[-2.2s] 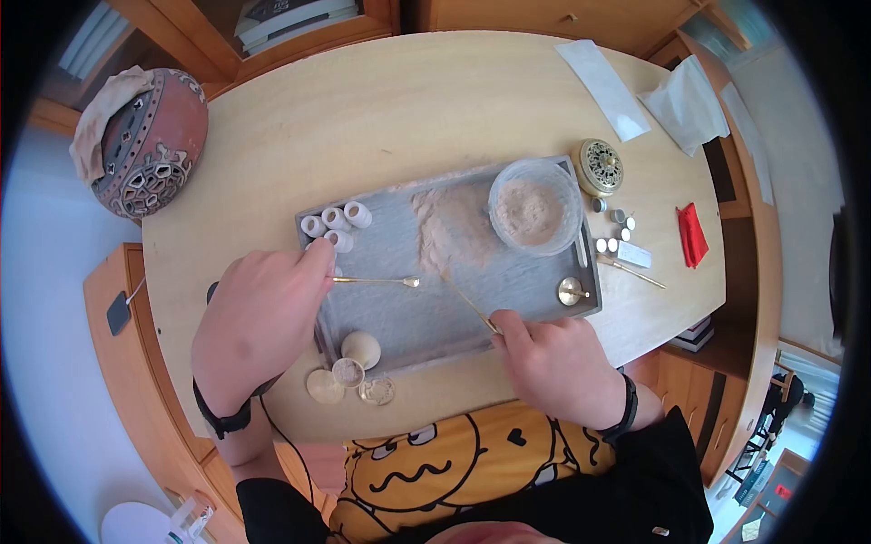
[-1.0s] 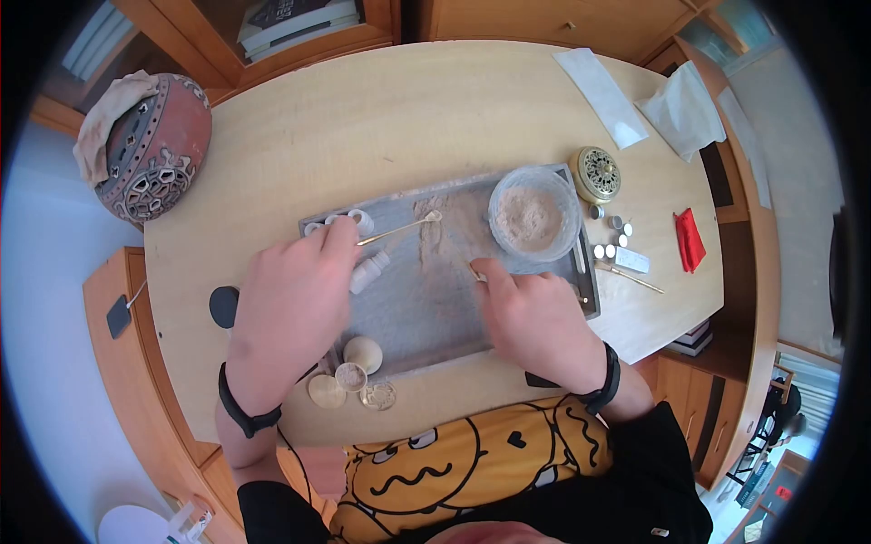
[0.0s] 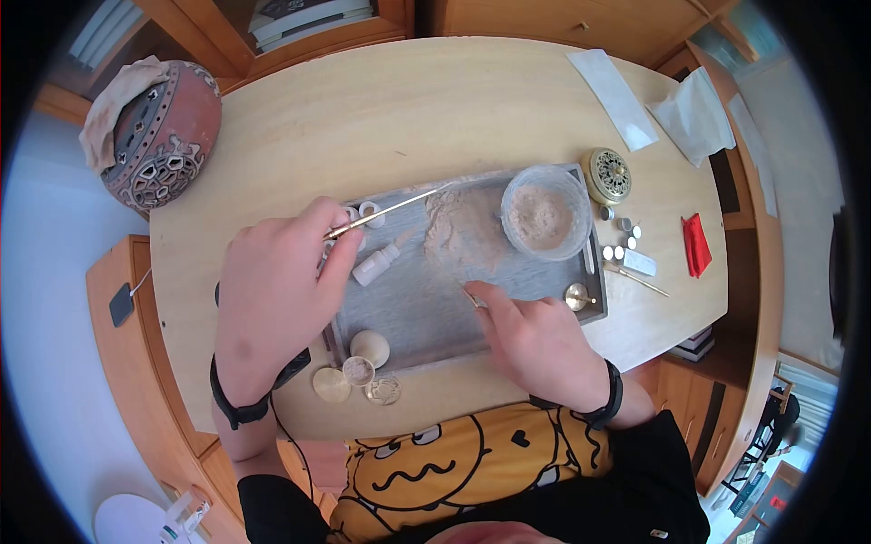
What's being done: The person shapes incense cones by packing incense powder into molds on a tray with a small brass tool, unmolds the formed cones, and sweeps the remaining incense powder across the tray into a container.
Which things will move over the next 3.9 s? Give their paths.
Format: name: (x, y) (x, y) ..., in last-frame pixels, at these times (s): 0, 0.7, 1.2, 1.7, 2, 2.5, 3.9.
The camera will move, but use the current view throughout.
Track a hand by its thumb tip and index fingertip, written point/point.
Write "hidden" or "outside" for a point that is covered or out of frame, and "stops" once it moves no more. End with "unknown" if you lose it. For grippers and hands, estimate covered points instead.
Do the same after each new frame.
small brass spoon: (381, 212) (366, 204) (364, 204) (349, 200) (344, 199) stops
flat-tipped brass spatula: (470, 296) (432, 290) (432, 289) (400, 310) (375, 312) (361, 311) (384, 309)
white incense cone mold: (374, 265) (374, 265) (374, 265) (343, 284) (336, 287) (333, 281) (340, 273)
left hand: (352, 239)/(338, 235) (333, 232)/(315, 233) (331, 234)/(315, 238) (320, 229)/(302, 237) (316, 228)/(296, 238) (311, 227)/(290, 238) (313, 228)/(298, 241)
right hand: (489, 318)/(478, 292) (468, 306)/(447, 293) (466, 302)/(446, 294) (438, 325)/(416, 311) (420, 346)/(402, 318) (423, 352)/(395, 316) (416, 326)/(430, 320)

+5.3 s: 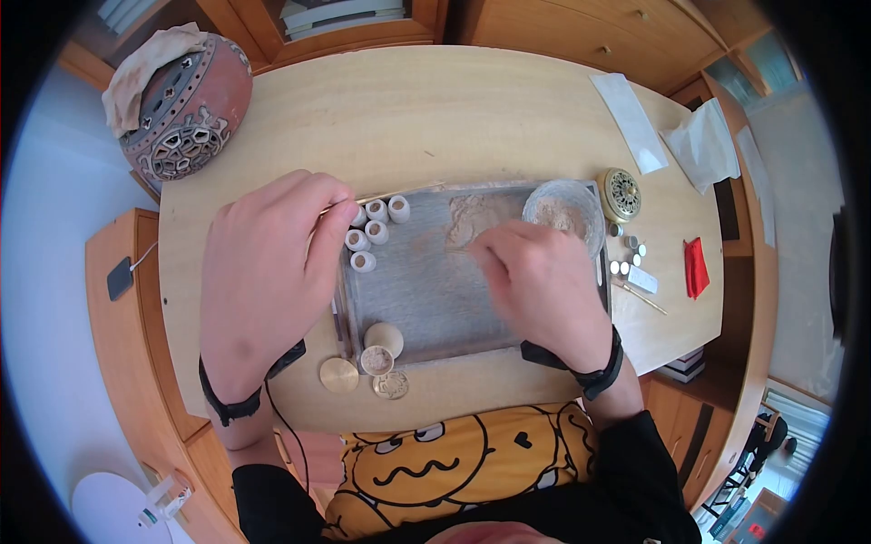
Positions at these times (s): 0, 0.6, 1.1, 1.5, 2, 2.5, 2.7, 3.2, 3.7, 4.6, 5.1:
small brass spoon: (381, 197) (393, 208) (392, 228) (382, 247) (385, 253) (390, 259) stops
flat-tipped brass spatula: (465, 249) (495, 244) (476, 251) (494, 233) (480, 230) (490, 217) (493, 262) (485, 254) (502, 239) (476, 248) (495, 233)
left hand: (344, 204)/(331, 203) (337, 218)/(331, 215) (348, 235)/(338, 235) (342, 248)/(329, 253) (348, 255)/(336, 257) (350, 260)/(338, 261) (344, 262)/(333, 264) stops
right hand: (488, 255)/(492, 255) (513, 251)/(514, 253) (509, 256)/(510, 259) (517, 240)/(518, 245) (506, 231)/(507, 236) (514, 227)/(516, 230) (519, 269)/(523, 269) (518, 257)/(519, 257) (529, 247)/(530, 252) (507, 253)/(506, 250) (520, 242)/(522, 240)

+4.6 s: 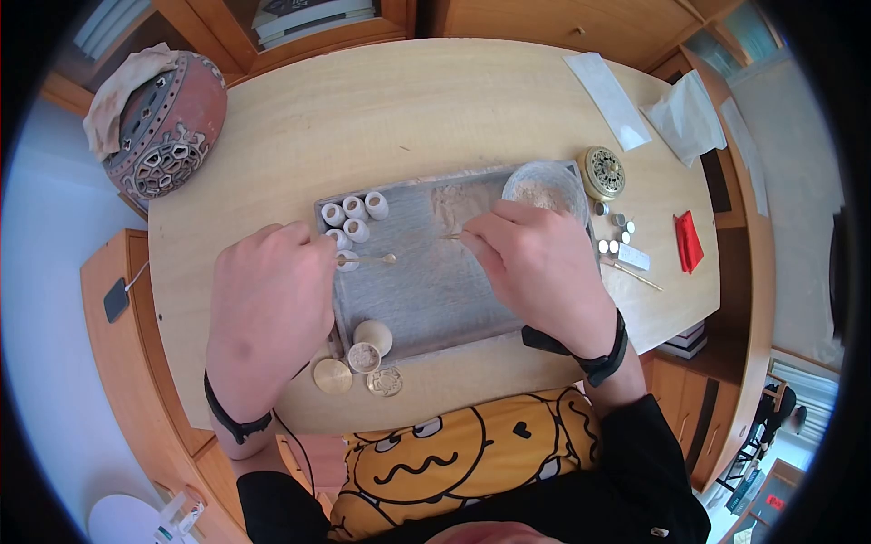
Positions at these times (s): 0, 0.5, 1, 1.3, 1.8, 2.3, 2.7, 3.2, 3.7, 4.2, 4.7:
small brass spoon: (362, 258) (362, 258) (363, 258) (363, 257) (363, 258) (363, 258) (360, 263) (346, 268) (361, 267) stops
flat-tipped brass spatula: (453, 237) (472, 220) (482, 241) (489, 237) (476, 254) (500, 248) (484, 293) (480, 265) (487, 239) (505, 213) (505, 220)
right hand: (486, 239)/(485, 237) (499, 227)/(500, 225) (508, 241)/(509, 241) (512, 243)/(514, 243) (508, 258)/(508, 256) (527, 253)/(530, 251) (507, 296)/(511, 292) (467, 273)/(472, 274) (468, 250)/(473, 255) (491, 217)/(493, 226) (486, 221)/(487, 225)

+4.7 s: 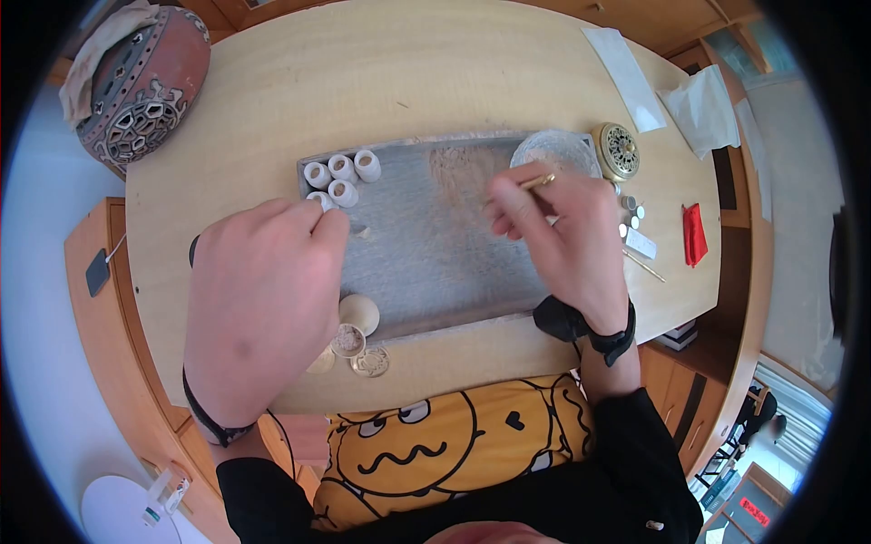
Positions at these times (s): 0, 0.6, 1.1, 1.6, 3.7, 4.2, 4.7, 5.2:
flat-tipped brass spatula: (517, 189) (518, 176) (505, 185) (526, 191) (514, 219) (523, 197) (535, 167) (527, 162)
left hand: (323, 254)/(310, 253) (324, 255)/(312, 253) (328, 255)/(313, 254) (327, 254)/(313, 252) (330, 254)/(316, 253) (330, 256)/(316, 251) (332, 253)/(318, 252) (341, 254)/(326, 256)
right hand: (495, 189)/(495, 193) (505, 176)/(502, 185) (494, 180)/(491, 189) (512, 194)/(508, 202) (497, 234)/(503, 241) (508, 209)/(516, 220) (520, 173)/(527, 188) (517, 164)/(516, 175)

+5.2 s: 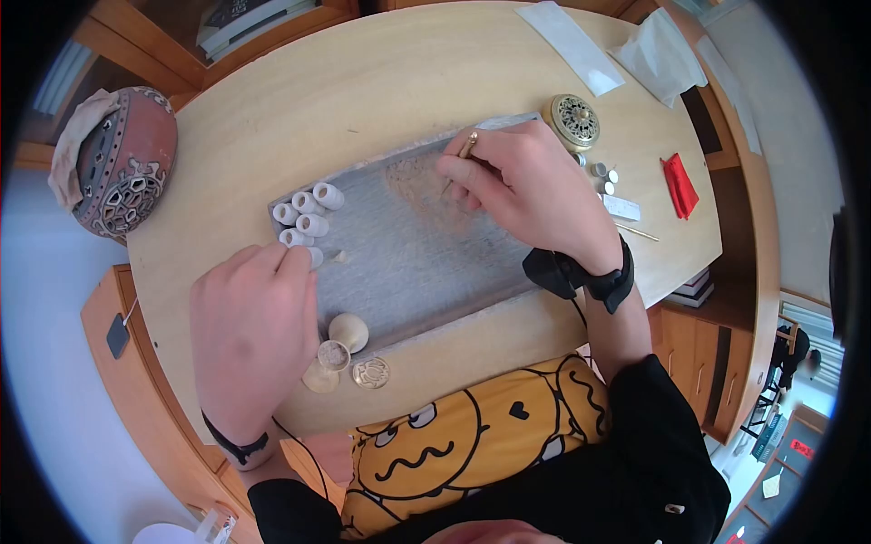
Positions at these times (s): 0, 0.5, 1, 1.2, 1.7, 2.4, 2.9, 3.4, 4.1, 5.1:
flat-tipped brass spatula: (460, 158) (456, 177) (487, 188) (477, 156) (453, 146) (487, 176) (480, 148) (462, 131) (481, 174) (523, 248)
right hand: (449, 162)/(453, 172) (446, 180)/(452, 187) (470, 187)/(481, 199) (463, 171)/(474, 182) (449, 161)/(458, 171) (483, 178)/(497, 183) (476, 161)/(486, 168) (459, 142)/(470, 151) (483, 180)/(487, 181) (541, 260)/(535, 251)

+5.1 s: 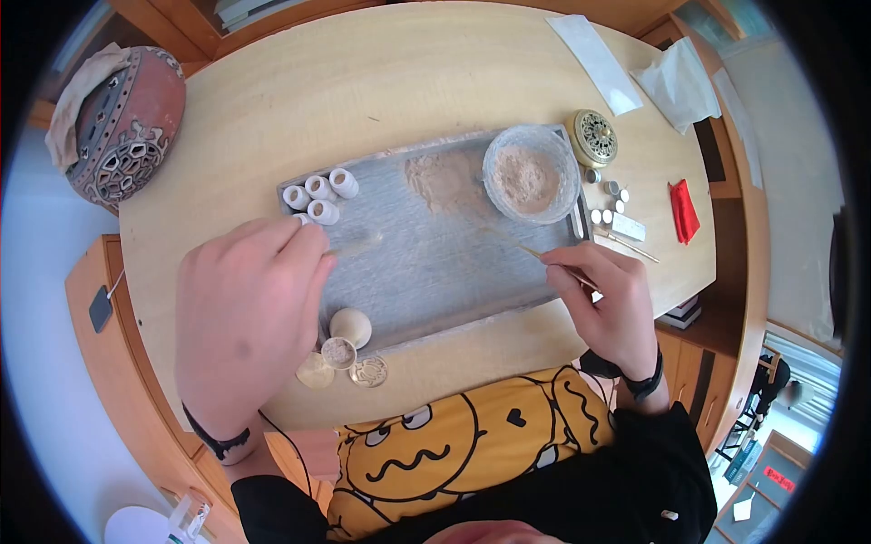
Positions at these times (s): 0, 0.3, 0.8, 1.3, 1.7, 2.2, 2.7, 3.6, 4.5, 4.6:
small brass spoon: (350, 248) (371, 202) (373, 197) (372, 199) (347, 205) (346, 228) stops
flat-tipped brass spatula: (540, 257) (527, 253) (485, 226) (456, 202) (472, 202) (570, 211) (491, 250) (445, 204) (490, 234) (482, 226)
left hand: (319, 263)/(306, 262) (331, 217)/(325, 209) (342, 216)/(324, 215) (340, 215)/(327, 219) (323, 226)/(302, 231) (321, 249)/(301, 251) (319, 256)/(304, 253) (320, 249)/(307, 242) (317, 250)/(304, 247) (315, 249)/(302, 248)
right hand: (557, 271)/(552, 262) (547, 268)/(547, 261) (510, 254)/(518, 252) (477, 235)/(489, 236) (493, 247)/(504, 247) (580, 255)/(590, 253) (519, 285)/(523, 270) (466, 234)/(472, 225) (514, 275)/(519, 263) (502, 261)/(509, 252)

